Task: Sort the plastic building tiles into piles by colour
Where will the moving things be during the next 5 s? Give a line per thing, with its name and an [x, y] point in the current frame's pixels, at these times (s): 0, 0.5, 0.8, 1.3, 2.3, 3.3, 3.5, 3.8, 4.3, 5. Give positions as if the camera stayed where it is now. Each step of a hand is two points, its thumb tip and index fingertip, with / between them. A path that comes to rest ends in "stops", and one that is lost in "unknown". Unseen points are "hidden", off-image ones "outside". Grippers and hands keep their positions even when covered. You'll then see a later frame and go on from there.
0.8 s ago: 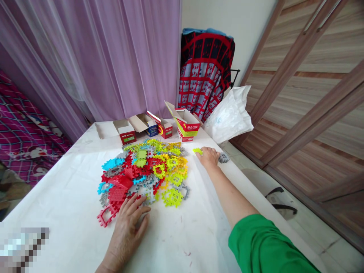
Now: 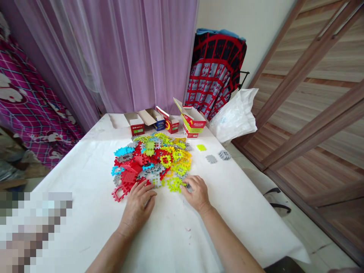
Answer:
lime green window tile: [177, 184] [176, 183] [188, 181] [183, 189] [172, 187] [172, 190] [173, 192] [197, 167] [211, 145] [208, 145]
left hand: [152, 196]/[156, 195] [152, 200]/[158, 195] [155, 202]/[165, 197] [165, 196]/[169, 188] [171, 191]/[165, 191] [170, 191]/[167, 194] [171, 193]/[168, 197] [168, 191]/[167, 191] [154, 184]/[158, 184] [153, 182]/[157, 182]
right hand: [183, 185]/[182, 183] [182, 186]/[180, 183] [194, 176]/[191, 176] [187, 178]/[185, 180] [177, 196]/[179, 183] [174, 199]/[175, 183] [175, 200]/[175, 185] [198, 174]/[198, 161] [214, 148]/[208, 143] [210, 147]/[206, 142]

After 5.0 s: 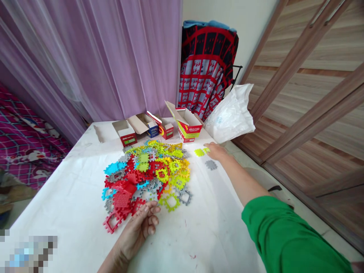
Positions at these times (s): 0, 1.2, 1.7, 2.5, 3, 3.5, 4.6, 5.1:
left hand: [150, 208]/[155, 204] [150, 210]/[153, 203] [149, 211]/[151, 203] [149, 211]/[149, 208] [150, 213]/[150, 208] stops
right hand: [208, 152]/[204, 146] [193, 181]/[189, 178] [194, 179]/[189, 177] [193, 180]/[189, 178] [193, 180]/[189, 178] [193, 180]/[189, 178] [191, 188]/[188, 185] [180, 188]/[182, 180]

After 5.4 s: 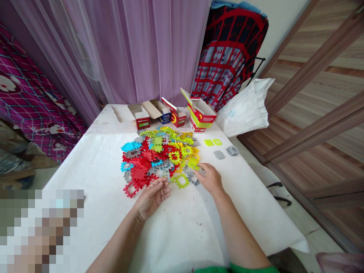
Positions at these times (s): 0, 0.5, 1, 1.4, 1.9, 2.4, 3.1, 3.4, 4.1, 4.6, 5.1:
lime green window tile: [195, 166] [208, 170] [205, 169] [207, 169] [209, 167] [220, 140] [217, 140] stops
smartphone with cable: [51, 227] [51, 227] [51, 227] [51, 227] [51, 227] [51, 227] [51, 227] [51, 227] [53, 220] [17, 244] [24, 232]
left hand: [164, 183]/[165, 180] [164, 183]/[166, 179] [164, 182]/[166, 180] [164, 182]/[166, 179] [164, 182]/[166, 179] [163, 181]/[165, 179] [163, 180]/[165, 178] [164, 188]/[168, 185] [63, 229]/[40, 223] [21, 230]/[44, 223] [43, 219]/[40, 213]
right hand: [195, 170]/[196, 166] [206, 165]/[209, 167] [207, 176]/[207, 164] [211, 175]/[206, 166] [209, 172]/[210, 164] [219, 143]/[223, 138] [217, 141]/[219, 138] [212, 150]/[209, 149] [207, 162]/[205, 160] stops

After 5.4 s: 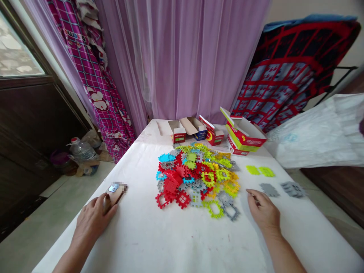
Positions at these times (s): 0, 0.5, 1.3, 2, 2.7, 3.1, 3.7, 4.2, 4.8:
smartphone with cable: [113, 195] [117, 206] stops
lime green frame tile: hidden [223, 173] [224, 175] [206, 205] [249, 214] [251, 215] [277, 170] [269, 167] [268, 170]
left hand: [114, 202]/[107, 195] [190, 204]/[197, 198] [192, 200]/[197, 197] [197, 206]/[199, 198] [195, 205]/[199, 201] [195, 204]/[199, 200] [190, 200]/[193, 196] stops
right hand: [251, 195]/[247, 190] [247, 194]/[242, 189] [230, 184]/[226, 180] [209, 202]/[208, 198] [255, 220]/[253, 216] [250, 222]/[254, 210] [274, 172]/[284, 171] [266, 169]/[275, 169] [255, 187]/[251, 182]

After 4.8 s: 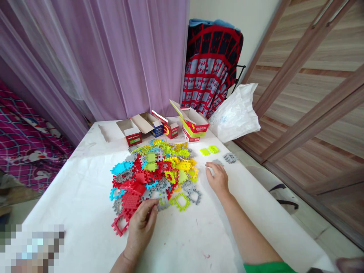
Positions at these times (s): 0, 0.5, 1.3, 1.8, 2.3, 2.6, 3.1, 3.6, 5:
lime green frame tile: [182, 201] [182, 201] [179, 192] stops
solid lime green tile: hidden hidden hidden [187, 182] [197, 189] stops
left hand: [154, 208]/[157, 202] [158, 209]/[162, 203] [169, 215]/[170, 201] [161, 210]/[162, 199] [161, 211]/[162, 201] [161, 212]/[163, 202] [161, 215]/[163, 205] stops
right hand: [208, 168]/[205, 165] [181, 204]/[181, 193] [182, 185]/[180, 176] [188, 184]/[185, 179] [202, 177]/[199, 174] [203, 172]/[201, 171] [207, 168]/[205, 168] [204, 178]/[201, 175] [203, 179]/[199, 177]

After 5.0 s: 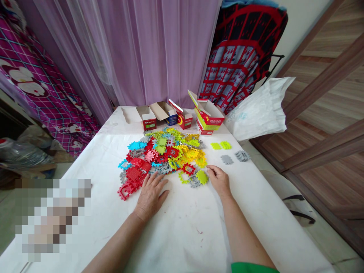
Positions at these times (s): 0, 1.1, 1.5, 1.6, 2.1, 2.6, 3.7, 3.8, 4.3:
solid lime green tile: hidden hidden [200, 160] [200, 160] [201, 161] [201, 162] [213, 171] [212, 169] [216, 143]
right hand: [209, 169]/[206, 167] [209, 168]/[206, 166] [201, 164]/[200, 156] [199, 165]/[199, 156] [205, 156]/[203, 154] [200, 166]/[204, 163] [213, 176]/[215, 170] [213, 172]/[216, 166] [215, 147]/[221, 141]

